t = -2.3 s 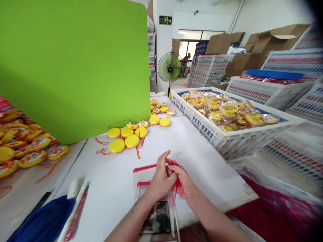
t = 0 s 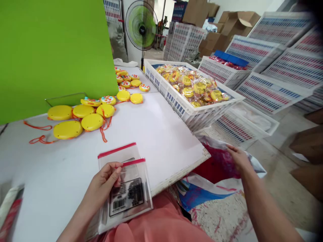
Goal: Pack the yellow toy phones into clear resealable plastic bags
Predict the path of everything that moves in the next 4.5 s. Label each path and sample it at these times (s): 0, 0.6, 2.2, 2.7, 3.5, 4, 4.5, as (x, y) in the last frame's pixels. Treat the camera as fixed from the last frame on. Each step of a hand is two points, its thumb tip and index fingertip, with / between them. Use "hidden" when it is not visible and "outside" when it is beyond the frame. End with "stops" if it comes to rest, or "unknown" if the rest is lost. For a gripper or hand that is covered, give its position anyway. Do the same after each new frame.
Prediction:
yellow toy phone: (68, 130) (68, 130) (115, 140) (115, 138) (133, 150) (144, 148) (134, 154)
yellow toy phone: (92, 122) (92, 122) (128, 126) (134, 127) (143, 128) stops
yellow toy phone: (83, 111) (83, 111) (109, 120) (126, 121) stops
yellow toy phone: (91, 102) (91, 102) (91, 102) (93, 110) (109, 122) stops
yellow toy phone: (105, 110) (105, 110) (123, 112) (126, 109) stops
right hand: (226, 146)/(225, 146) (204, 126)/(202, 124) (92, 129)/(92, 131) (70, 130)/(62, 117) (122, 152)/(117, 146) (140, 147)/(138, 137) (129, 152)/(127, 143)

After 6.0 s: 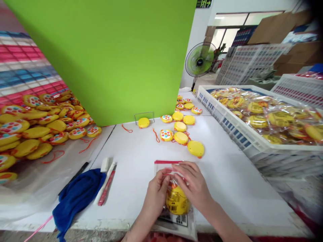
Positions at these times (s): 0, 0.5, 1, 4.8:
yellow toy phone: (196, 149) (196, 149) (196, 149) (181, 165)
right hand: (179, 173)/(172, 165) (190, 164)/(186, 161) (221, 167)/(216, 162) (180, 170)/(179, 152)

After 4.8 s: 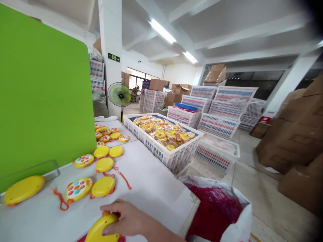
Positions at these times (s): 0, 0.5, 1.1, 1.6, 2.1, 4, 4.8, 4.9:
yellow toy phone: (103, 231) outside outside outside outside (131, 177) hidden hidden
clear resealable plastic bag: hidden outside outside outside outside (132, 177) hidden hidden
right hand: outside/(101, 209) (106, 225)/(101, 228) (107, 238)/(98, 229) (106, 234)/(98, 223) outside (146, 173)/(147, 165) (88, 212)/(91, 187) (90, 215)/(89, 194)

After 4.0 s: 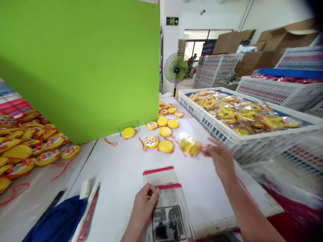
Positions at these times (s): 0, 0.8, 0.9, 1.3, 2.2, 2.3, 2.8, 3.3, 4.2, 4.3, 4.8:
yellow toy phone: (166, 147) (163, 146) (163, 145) (175, 158) (169, 197) (168, 198) (171, 209) (172, 209) (172, 210) (173, 211) (171, 208)
pink plastic strip: (168, 186) (168, 186) (168, 186) (168, 186) (173, 186) (173, 186) (164, 183) (162, 181) (158, 184) (172, 180) (204, 172)
left hand: (159, 188)/(158, 195) (165, 195)/(165, 194) (165, 194)/(164, 193) (163, 194)/(164, 197) (164, 195)/(166, 195) (164, 195)/(167, 195) (158, 187)/(157, 182) (157, 184)/(158, 190) (159, 185)/(161, 181) (161, 188)/(164, 183) (154, 184)/(156, 182)
right hand: (207, 147)/(208, 140) (157, 156)/(158, 143) (158, 159)/(157, 146) (175, 161)/(172, 152) (171, 169)/(168, 172) (173, 173)/(169, 175) (174, 173)/(168, 168) (168, 179)/(160, 174) (163, 181)/(154, 172) (161, 182)/(150, 174) (206, 161)/(202, 160)

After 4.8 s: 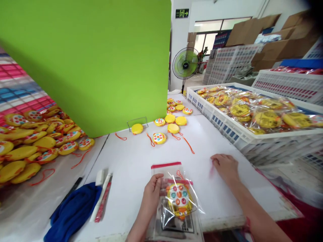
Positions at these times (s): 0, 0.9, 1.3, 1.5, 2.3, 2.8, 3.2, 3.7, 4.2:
yellow toy phone: (179, 200) (179, 200) (179, 199) (178, 200) (178, 202) (179, 197) (181, 195) (180, 195) (236, 104)
clear resealable plastic bag: (180, 203) (180, 204) (179, 203) (179, 203) (178, 203) (180, 199) (182, 197) (180, 196) (236, 105)
pink plastic strip: (212, 169) (246, 192) (246, 192) (246, 192) (246, 192) (246, 192) hidden hidden hidden
left hand: (162, 177)/(164, 176) (165, 179)/(164, 183) (164, 179)/(164, 182) (164, 179)/(164, 183) (167, 183)/(165, 176) (167, 182)/(168, 180) (165, 185)/(168, 187) (167, 184)/(162, 186) (171, 189)/(172, 183)
right hand: (215, 159)/(210, 158) (174, 175)/(173, 180) (176, 170)/(177, 175) (172, 173)/(172, 179) (180, 170)/(179, 167) (186, 176)/(184, 174) (191, 176)/(188, 177) (185, 173)/(188, 179) (231, 128)/(234, 125)

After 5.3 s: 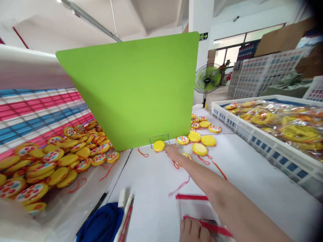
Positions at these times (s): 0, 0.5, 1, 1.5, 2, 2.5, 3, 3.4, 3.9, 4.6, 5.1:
yellow toy phone: (185, 158) (212, 183) (223, 189) (243, 195) (240, 223) (207, 208) (214, 207) (212, 211) (233, 207) (234, 211) outside
yellow toy phone: (159, 146) (186, 155) (202, 181) stops
clear resealable plastic bag: (209, 233) (209, 233) (209, 233) (209, 233) (209, 233) (209, 233) outside outside outside outside outside
left hand: (209, 231)/(203, 231) (207, 234)/(208, 237) (208, 238)/(210, 228) (209, 239)/(210, 227) (210, 239)/(207, 216) outside (212, 239)/(213, 240) outside outside outside (211, 240)/(215, 241)
right hand: (163, 151)/(164, 147) (197, 166)/(193, 168) (219, 191)/(213, 178) (243, 200)/(236, 182) (240, 220)/(225, 196) (205, 202)/(205, 194) (215, 197)/(213, 191) (216, 203)/(212, 196) (238, 199)/(232, 191) (238, 202)/(232, 194) (218, 214)/(214, 221)

